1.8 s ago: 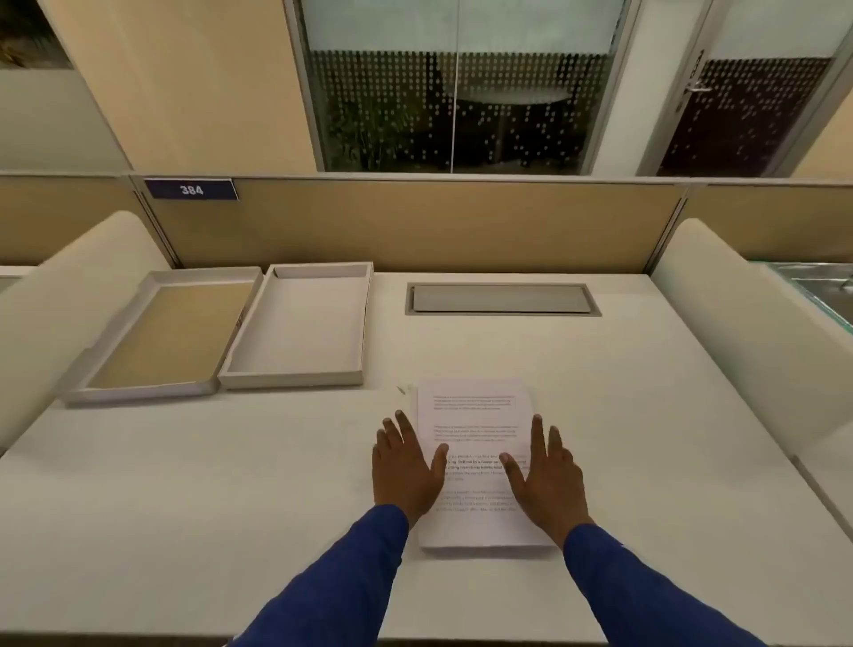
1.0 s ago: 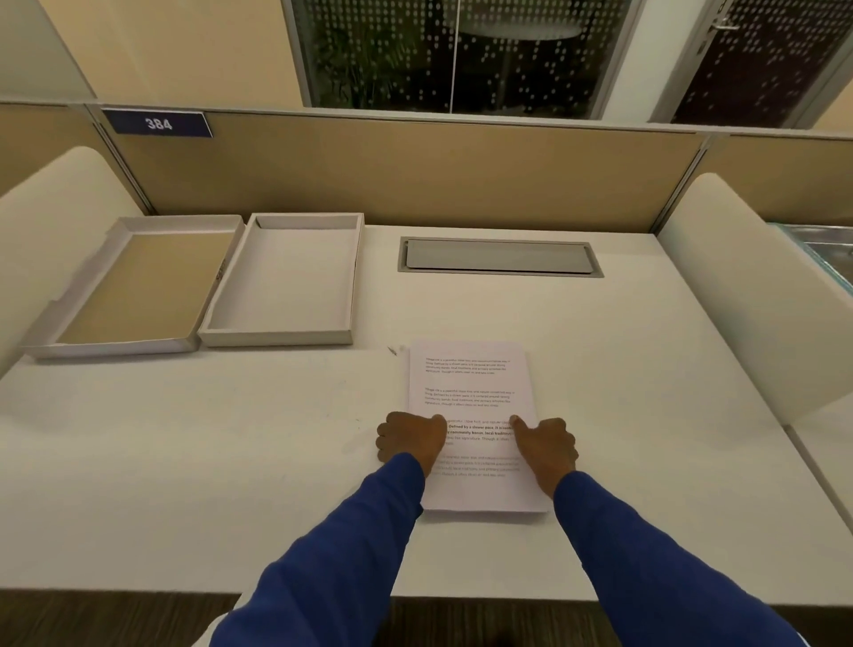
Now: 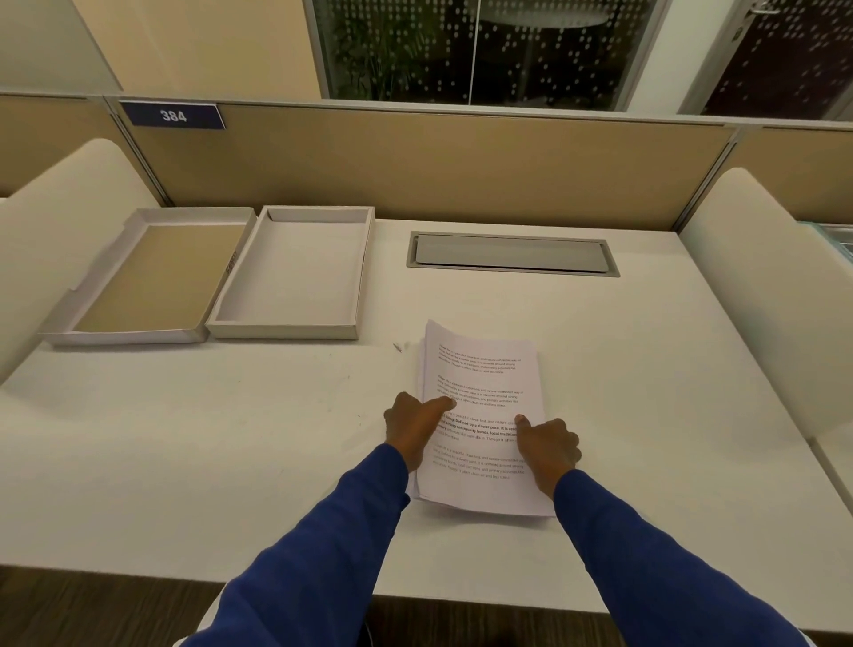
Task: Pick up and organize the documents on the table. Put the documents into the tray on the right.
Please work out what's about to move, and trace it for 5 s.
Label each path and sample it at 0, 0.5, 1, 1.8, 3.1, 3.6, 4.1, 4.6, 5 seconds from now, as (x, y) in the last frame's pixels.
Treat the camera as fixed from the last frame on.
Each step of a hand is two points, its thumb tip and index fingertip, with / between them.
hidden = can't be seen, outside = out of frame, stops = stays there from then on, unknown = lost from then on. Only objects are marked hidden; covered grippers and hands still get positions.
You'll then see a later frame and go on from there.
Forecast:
stack of printed documents: (481, 419) (483, 418) (480, 425) (481, 397) (472, 343) stops
left hand: (457, 402)/(428, 406) (455, 404)/(433, 404) (442, 414)/(441, 415) (435, 381)/(432, 366) (403, 247)/(429, 288) (414, 242)/(429, 284) (421, 240)/(428, 275) (430, 328)/(427, 308) (427, 336)/(423, 315)
right hand: (519, 415)/(543, 435) (518, 415)/(544, 432) (519, 416)/(547, 433) (522, 376)/(522, 364) (572, 271)/(536, 289) (568, 266)/(540, 291) (552, 253)/(541, 275) (512, 327)/(523, 307) (514, 336)/(526, 315)

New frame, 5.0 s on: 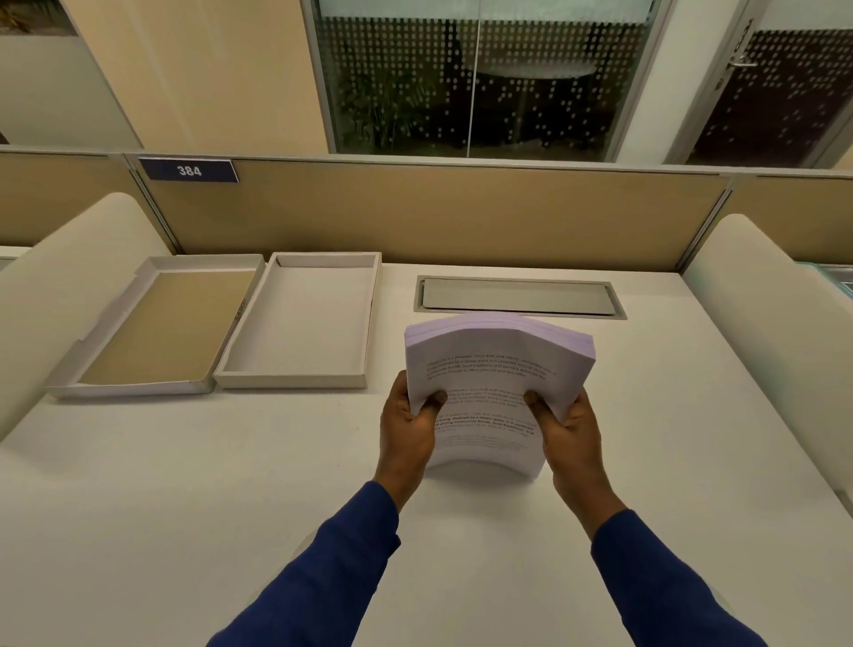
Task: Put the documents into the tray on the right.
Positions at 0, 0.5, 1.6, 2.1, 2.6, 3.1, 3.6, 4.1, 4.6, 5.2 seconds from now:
stack of printed documents: (490, 398) (495, 399) (449, 404) (403, 378) (316, 319) (280, 303) (296, 310) (304, 303) (308, 310) (288, 311)
left hand: (440, 392)/(436, 371) (441, 413)/(436, 389) (401, 416)/(402, 393) (354, 394)/(357, 376) (275, 337)/(280, 326) (245, 317)/(250, 311) (269, 321)/(265, 317) (276, 311)/(272, 309) (277, 319)/(272, 318) (246, 328)/(235, 313)
right hand: (529, 392)/(540, 369) (525, 411)/(539, 385) (488, 399)/(499, 381) (447, 383)/(449, 366) (358, 348)/(366, 330) (313, 325)/(323, 312) (323, 329)/(334, 318) (329, 321)/(340, 311) (330, 327)/(343, 322) (283, 347)/(298, 339)

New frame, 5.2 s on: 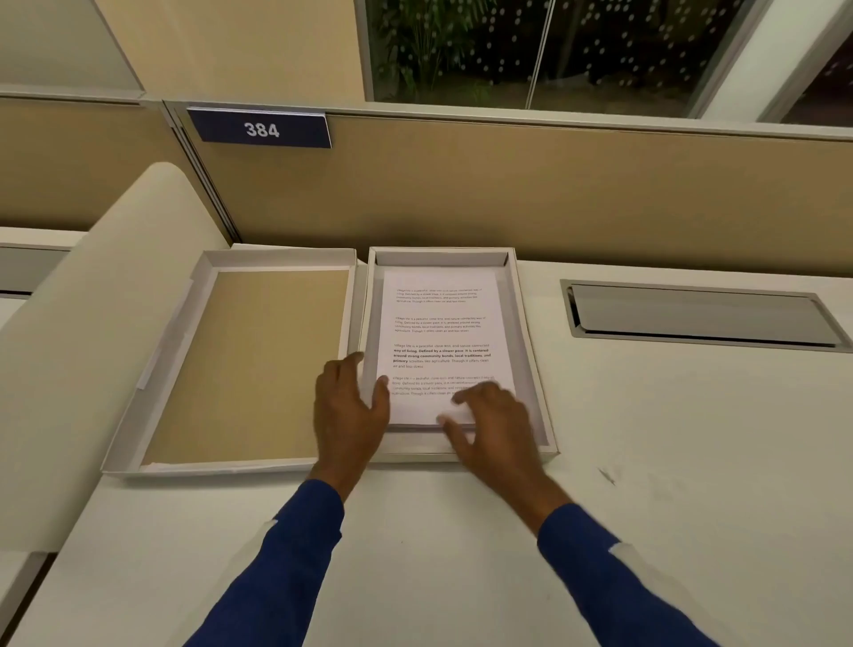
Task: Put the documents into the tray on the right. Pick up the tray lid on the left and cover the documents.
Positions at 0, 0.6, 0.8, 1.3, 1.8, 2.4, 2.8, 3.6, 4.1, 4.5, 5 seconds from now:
green and white cardboard lid: (244, 362) (245, 362) (244, 362) (247, 359) (229, 325) (398, 300) (422, 353) (422, 359) (418, 370) (419, 373) (424, 376)
white cardboard tray: (450, 352) (444, 358) (442, 360) (436, 361) (439, 366) (436, 401) (435, 509) (435, 509) hidden hidden hidden
left hand: (381, 382)/(361, 357) (318, 443)/(314, 433) (315, 442)/(311, 434) (247, 456)/(199, 492) (240, 424)/(162, 423) (357, 426)/(338, 378) (398, 474)/(409, 434) (318, 436)/(317, 454) (320, 455)/(311, 473) (331, 460)/(303, 457) (393, 372)/(348, 337)
right hand: (445, 416)/(457, 399) (414, 465)/(407, 454) (407, 468)/(405, 452) (494, 403)/(534, 370) (514, 421)/(534, 376) (510, 440)/(522, 394) (528, 380)/(518, 392) (498, 421)/(526, 404) (494, 456)/(528, 421) (490, 462)/(523, 420) (462, 373)/(496, 334)

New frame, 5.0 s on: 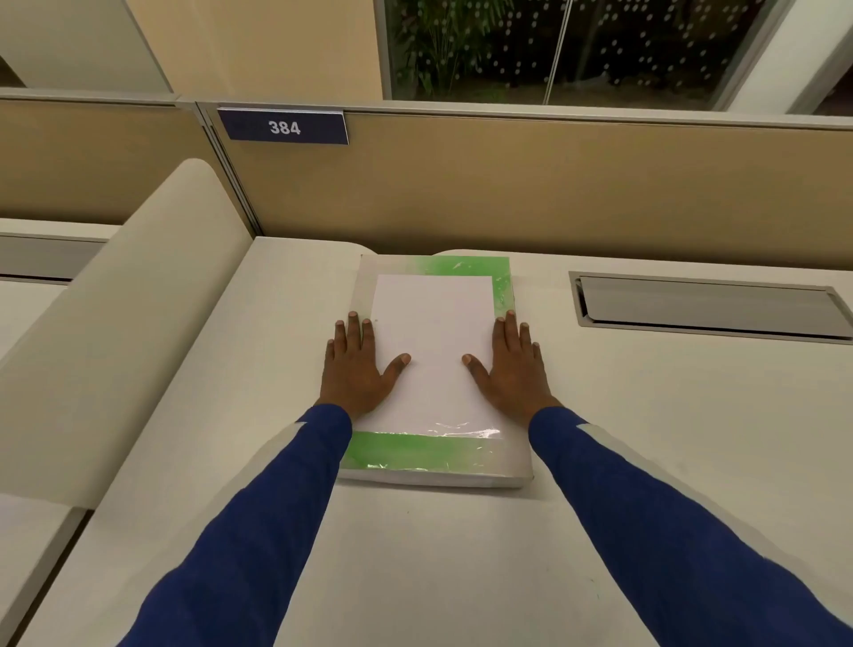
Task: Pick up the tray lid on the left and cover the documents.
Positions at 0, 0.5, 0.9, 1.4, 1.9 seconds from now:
green and white cardboard lid: (433, 362) (434, 363) (432, 360) (426, 348) (423, 327)
left hand: (403, 354)/(361, 321) (405, 356)/(365, 319) (403, 365)/(362, 325) (401, 402)/(359, 366) (397, 376)/(360, 346)
right hand: (468, 356)/(503, 320) (462, 326)/(498, 296) (469, 352)/(509, 317) (469, 423)/(509, 383) (460, 393)/(503, 357)

